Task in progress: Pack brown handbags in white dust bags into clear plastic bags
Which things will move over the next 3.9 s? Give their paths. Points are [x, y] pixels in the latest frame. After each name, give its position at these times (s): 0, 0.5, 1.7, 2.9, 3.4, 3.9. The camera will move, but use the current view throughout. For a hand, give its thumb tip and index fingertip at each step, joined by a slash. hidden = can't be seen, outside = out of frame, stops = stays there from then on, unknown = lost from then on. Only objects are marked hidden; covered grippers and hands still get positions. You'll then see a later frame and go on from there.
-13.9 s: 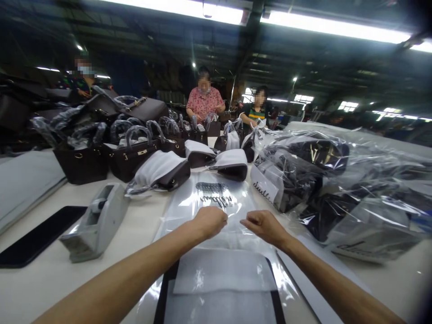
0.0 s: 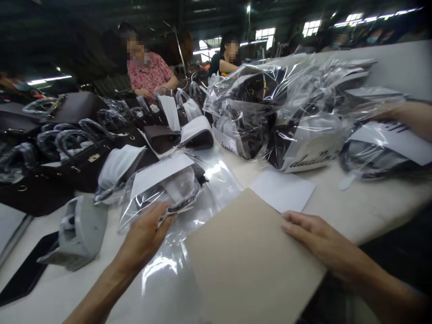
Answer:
brown handbag in white wrap: [167, 189] [165, 187] [134, 176] [185, 205] [344, 119] [321, 29]
clear plastic bag with logo: [164, 196] [161, 193] [131, 175] [165, 187] [340, 101] [325, 11]
white cardboard sheet with tan back: [253, 265] [191, 222] hidden hidden hidden hidden
left hand: [176, 215]/[177, 211] [174, 211]/[173, 211] [80, 137]/[99, 147] unknown
right hand: [283, 222]/[271, 223] [215, 210]/[213, 211] [142, 117]/[155, 121] [259, 144]/[262, 155] outside outside

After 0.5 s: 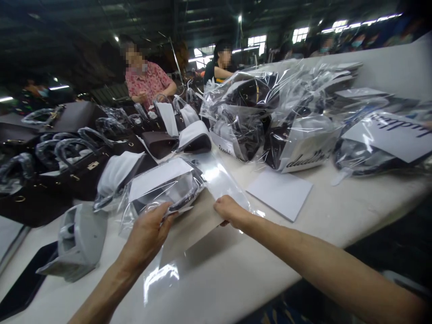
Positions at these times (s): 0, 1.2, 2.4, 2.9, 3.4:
brown handbag in white wrap: [165, 192] [135, 182] [186, 207] [329, 121] [306, 38]
clear plastic bag with logo: [162, 198] [131, 181] [166, 191] [325, 104] [308, 23]
left hand: [176, 214]/[175, 214] [84, 146]/[102, 155] unknown
right hand: [216, 212]/[213, 213] [143, 125]/[155, 128] [253, 147]/[256, 156] outside outside

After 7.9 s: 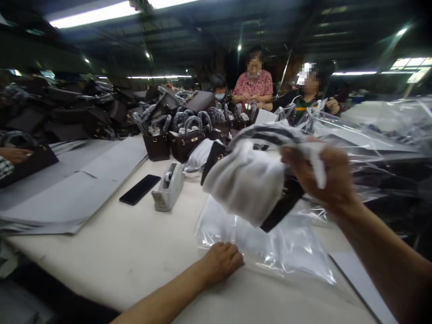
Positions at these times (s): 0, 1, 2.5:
clear plastic bag with logo: [263, 238] [261, 220] [265, 203]
left hand: [244, 269]/[238, 264] [243, 269]/[236, 268] [257, 225]/[251, 228]

